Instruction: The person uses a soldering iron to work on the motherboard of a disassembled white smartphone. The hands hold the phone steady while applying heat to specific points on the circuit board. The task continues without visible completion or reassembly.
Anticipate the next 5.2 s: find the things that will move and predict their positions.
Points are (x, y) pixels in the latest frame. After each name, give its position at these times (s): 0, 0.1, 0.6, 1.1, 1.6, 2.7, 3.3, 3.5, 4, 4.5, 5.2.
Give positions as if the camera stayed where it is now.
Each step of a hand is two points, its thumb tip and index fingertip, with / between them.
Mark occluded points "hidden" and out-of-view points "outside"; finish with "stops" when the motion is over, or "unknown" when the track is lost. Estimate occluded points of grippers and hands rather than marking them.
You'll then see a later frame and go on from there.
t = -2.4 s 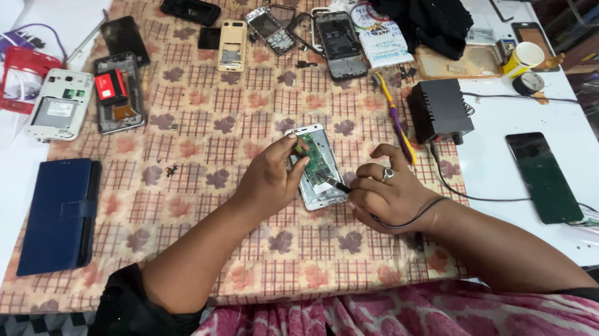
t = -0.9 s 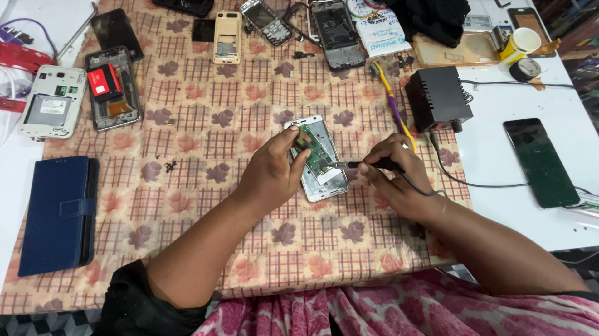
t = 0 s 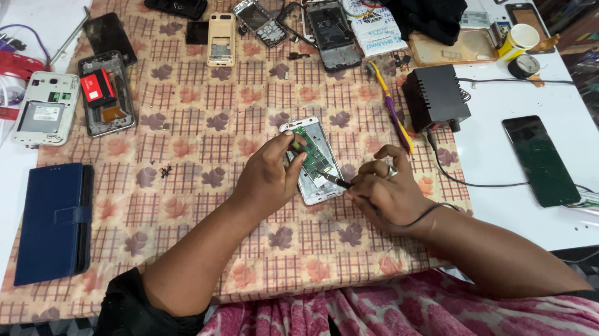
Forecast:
black corded soldering iron: (350, 187) (351, 185) (360, 171) (359, 177) (352, 184) stops
right hand: (352, 198)/(356, 193) (351, 193)/(358, 186) (358, 175)/(366, 169) (355, 182)/(361, 175) (348, 189)/(356, 184) (347, 191)/(356, 187) (348, 193)/(352, 190) stops

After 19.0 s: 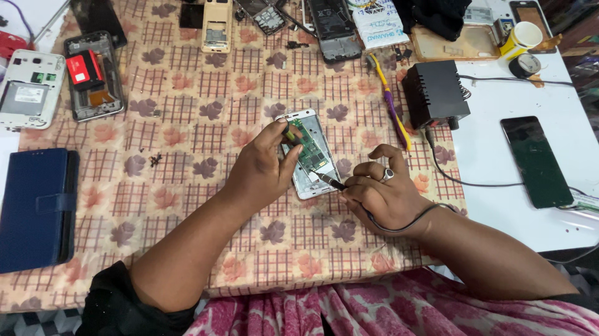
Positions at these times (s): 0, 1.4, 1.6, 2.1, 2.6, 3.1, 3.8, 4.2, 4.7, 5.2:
black corded soldering iron: (345, 189) (345, 190) (344, 189) (345, 190) (345, 191) (345, 191) (353, 185) (351, 187) (353, 186) (357, 184)
right hand: (347, 197)/(349, 192) (345, 198)/(348, 194) (346, 199)/(348, 193) (345, 200)/(347, 195) (346, 197)/(347, 193) (346, 197)/(347, 194) (349, 190)/(358, 188) (350, 192)/(357, 192) (355, 195)/(356, 190) (361, 188)/(360, 185)

